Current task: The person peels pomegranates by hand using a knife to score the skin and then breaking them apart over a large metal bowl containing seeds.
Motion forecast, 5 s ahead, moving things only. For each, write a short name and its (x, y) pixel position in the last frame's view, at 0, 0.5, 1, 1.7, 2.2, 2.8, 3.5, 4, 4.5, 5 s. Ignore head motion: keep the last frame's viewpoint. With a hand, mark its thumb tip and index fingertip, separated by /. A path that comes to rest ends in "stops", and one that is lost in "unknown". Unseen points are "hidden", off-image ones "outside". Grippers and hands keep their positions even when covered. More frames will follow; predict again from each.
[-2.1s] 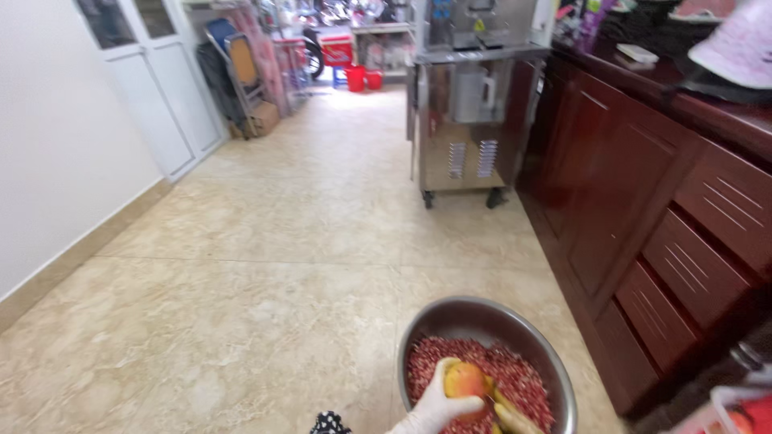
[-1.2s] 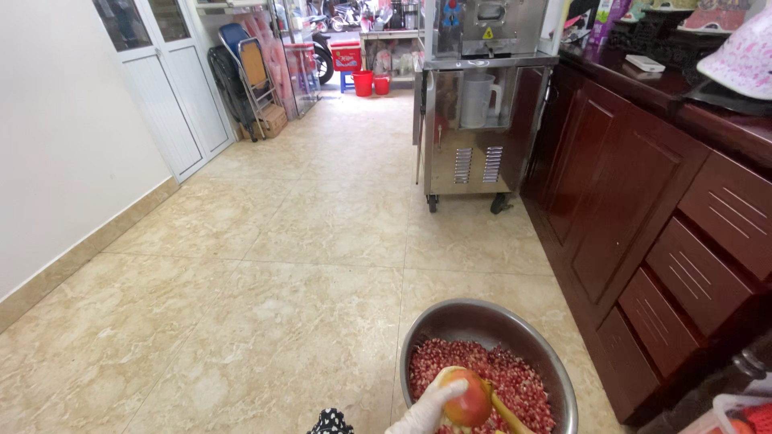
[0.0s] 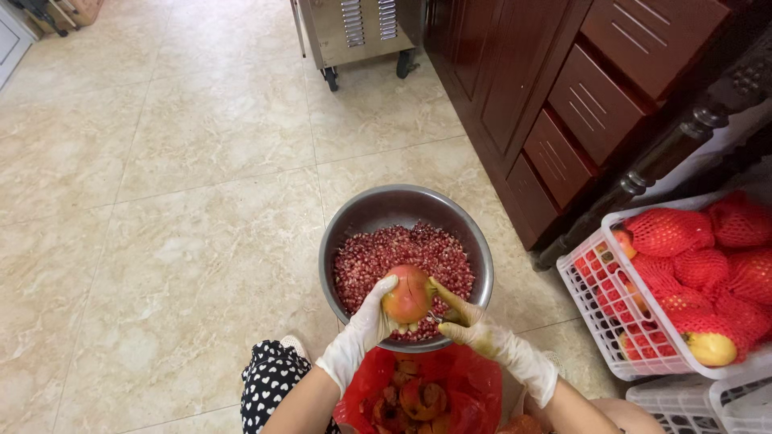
yellow-red pomegranate: (407, 294) (409, 288) (420, 335) (433, 369) (415, 288) (409, 288) (414, 300) (414, 300) (365, 266) (369, 268)
black-handled knife: (439, 318) hidden hidden (460, 427) (476, 362) (474, 359) (443, 315) (464, 348) (480, 347) (455, 357)
round pomegranate rind cap: hidden hidden hidden hidden hidden hidden hidden (433, 268) (437, 287) (419, 286)
left hand: (391, 277)/(413, 283) (418, 303)/(399, 266) (402, 295)/(430, 309) (395, 320)/(428, 316) (387, 277)/(412, 271) (416, 297)/(400, 265) (402, 285)/(419, 281) (408, 291)/(404, 276) (399, 275)/(374, 245) (413, 270)/(416, 279)
right hand: (441, 328)/(436, 285) (443, 317)/(436, 286) (445, 327)/(430, 302) (464, 331)/(444, 339) (466, 302)/(451, 331) (441, 311)/(438, 286) (437, 317)/(440, 284) (454, 278)/(450, 306) (466, 285)/(470, 322) (437, 286)/(431, 302)

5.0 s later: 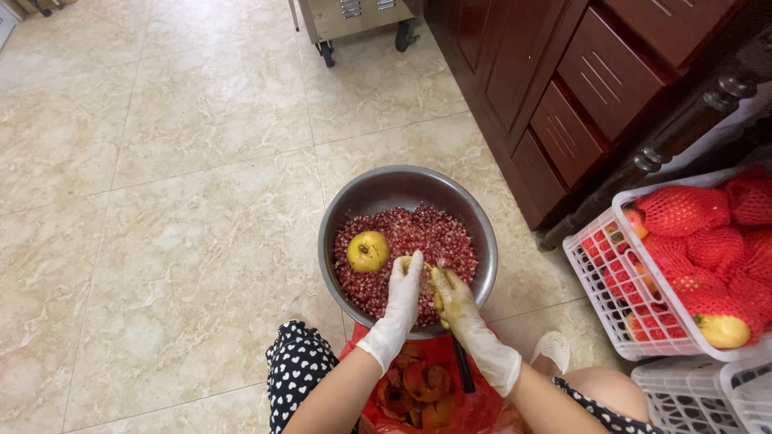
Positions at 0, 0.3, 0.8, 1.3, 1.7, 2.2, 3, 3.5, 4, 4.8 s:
black-handled knife: (457, 342) (452, 339) (459, 347) (457, 336) (463, 335) (471, 353) (458, 340) (461, 341) (459, 344) (466, 355)
left hand: (414, 254)/(418, 262) (413, 252)/(419, 262) (417, 256)/(413, 266) (413, 258)/(416, 264) (405, 251)/(404, 262) (398, 246)/(399, 258) (398, 251)/(403, 255) stops
right hand: (440, 270)/(433, 287) (434, 267)/(426, 268) (430, 268)/(436, 272) (433, 262)/(436, 266) (428, 274)/(429, 274) (423, 282)/(430, 266) (432, 274)/(422, 264) (433, 273)/(423, 275) (433, 274)/(428, 271) (429, 276)/(424, 264)

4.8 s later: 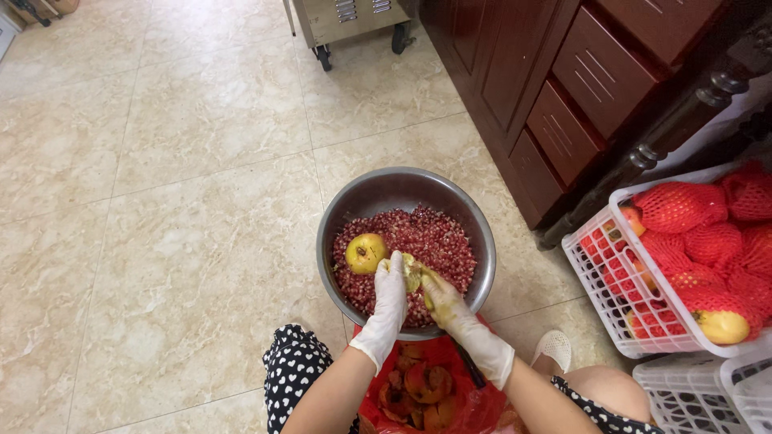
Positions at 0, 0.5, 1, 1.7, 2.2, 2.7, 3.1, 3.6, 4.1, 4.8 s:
yellow-red pomegranate: (365, 253) (365, 253) (365, 253) (365, 253) (365, 253) (365, 253) (371, 248) (403, 254) (405, 269) (406, 281)
black-handled knife: (464, 353) (463, 348) (460, 348) (472, 360) (466, 358) (494, 330) (478, 337) (469, 344) (475, 358) (465, 334)
round pomegranate rind cap: (410, 271) (410, 273) (412, 273) (410, 264) (409, 255) (431, 346) (427, 365) stops
left hand: (395, 253)/(402, 259) (394, 254)/(400, 261) (395, 254)/(402, 260) (398, 255)/(405, 260) (399, 255)/(403, 249) (430, 330)/(423, 331) (401, 272)/(373, 227) (386, 242)/(380, 235) (402, 259)/(399, 247) (414, 272)/(409, 253)
right hand: (426, 275)/(421, 263) (427, 275)/(420, 262) (431, 271)/(424, 258) (427, 284)/(430, 265) (432, 281)/(429, 267) (481, 260)/(474, 282) (457, 281)/(448, 277) (456, 287)/(446, 325) (439, 302)/(433, 274) (441, 305)/(431, 282)

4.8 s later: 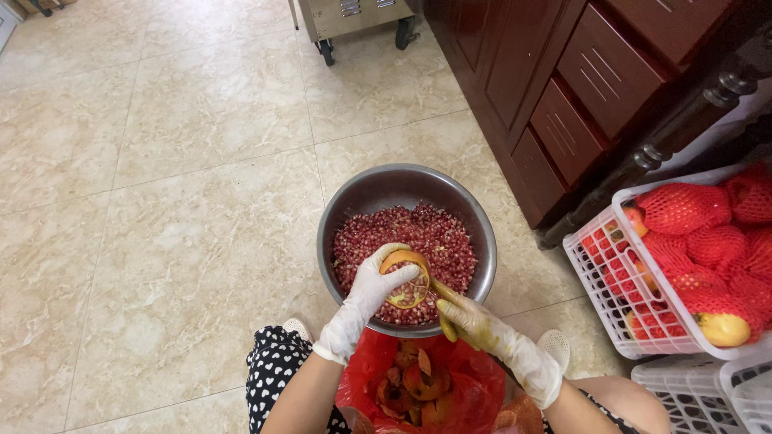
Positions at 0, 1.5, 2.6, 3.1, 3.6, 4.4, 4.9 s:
yellow-red pomegranate: (405, 277) (402, 269) (407, 276) (406, 274) (402, 266) (405, 272) (402, 262)
black-handled knife: (464, 332) (465, 345) (444, 308) (454, 328) (465, 349) stops
left hand: (413, 269)/(408, 250) (408, 262)/(399, 243) (387, 254)/(400, 252) (385, 251)/(405, 256) (402, 258)/(390, 240) (389, 250)/(411, 264) (403, 256)/(387, 244)
right hand: (441, 302)/(431, 279) (434, 302)/(423, 277) (431, 310)/(430, 269) (445, 297)/(440, 262) (435, 298)/(428, 307) (440, 305)/(435, 273) (432, 298)/(421, 280)

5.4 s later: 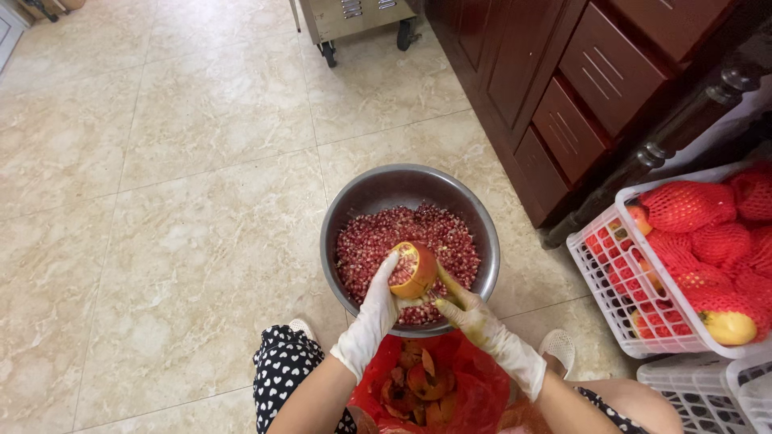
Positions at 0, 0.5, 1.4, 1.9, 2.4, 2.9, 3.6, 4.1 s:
black-handled knife: (471, 351) (476, 354) (467, 344) (462, 339) (439, 296) (442, 310) (447, 330) (456, 324)
left hand: (393, 256)/(406, 254) (392, 252)/(392, 246) (390, 250)/(402, 247) (394, 249)/(385, 244) (403, 255)/(397, 242) (392, 249)/(414, 257) (422, 256)/(406, 243) (394, 248)/(397, 241)
right hand: (435, 302)/(438, 263) (433, 305)/(426, 273) (433, 292)/(432, 263) (436, 294)/(431, 300) (430, 300)/(427, 273) (440, 296)/(437, 265) (437, 247)/(423, 266) (427, 252)/(423, 261)

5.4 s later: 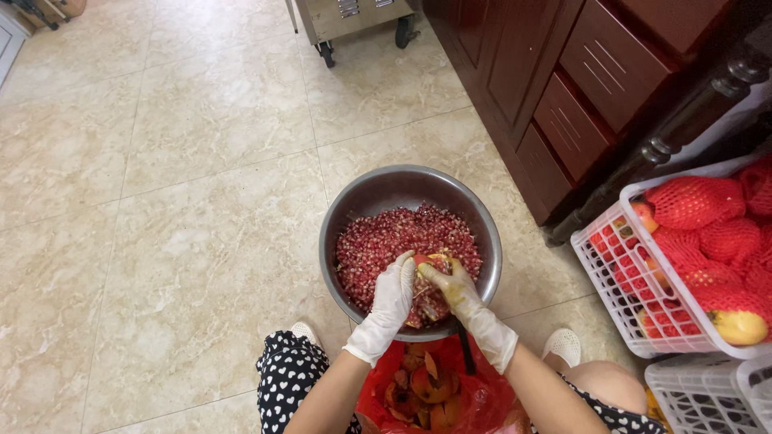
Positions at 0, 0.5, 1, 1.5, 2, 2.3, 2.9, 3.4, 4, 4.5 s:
yellow-red pomegranate: (428, 277) (422, 288) (404, 245) stops
black-handled knife: (463, 338) (464, 330) (480, 246) (423, 289) (444, 257) (455, 257) (437, 272) (428, 275) (436, 262) (427, 282)
pomegranate wedge: hidden hidden (394, 259) (393, 266) (417, 251) (414, 251) (413, 256) (406, 260) (408, 252) (393, 264)
left hand: (410, 261)/(412, 252) (416, 271)/(402, 251) (400, 259)/(392, 241) (380, 253)/(395, 253) (399, 245)/(410, 240) (398, 247)/(409, 241) (396, 248)/(408, 241) (400, 255)/(409, 249) (399, 243)/(403, 245) (386, 247)/(398, 243)
right hand: (424, 266)/(433, 257) (437, 256)/(443, 259) (501, 238)/(477, 258) (435, 335)/(421, 287) (438, 292)/(443, 267) (439, 296)/(433, 288) (430, 303)/(424, 295) (437, 301)/(430, 295) (441, 287)/(433, 293) (435, 291)/(428, 302)

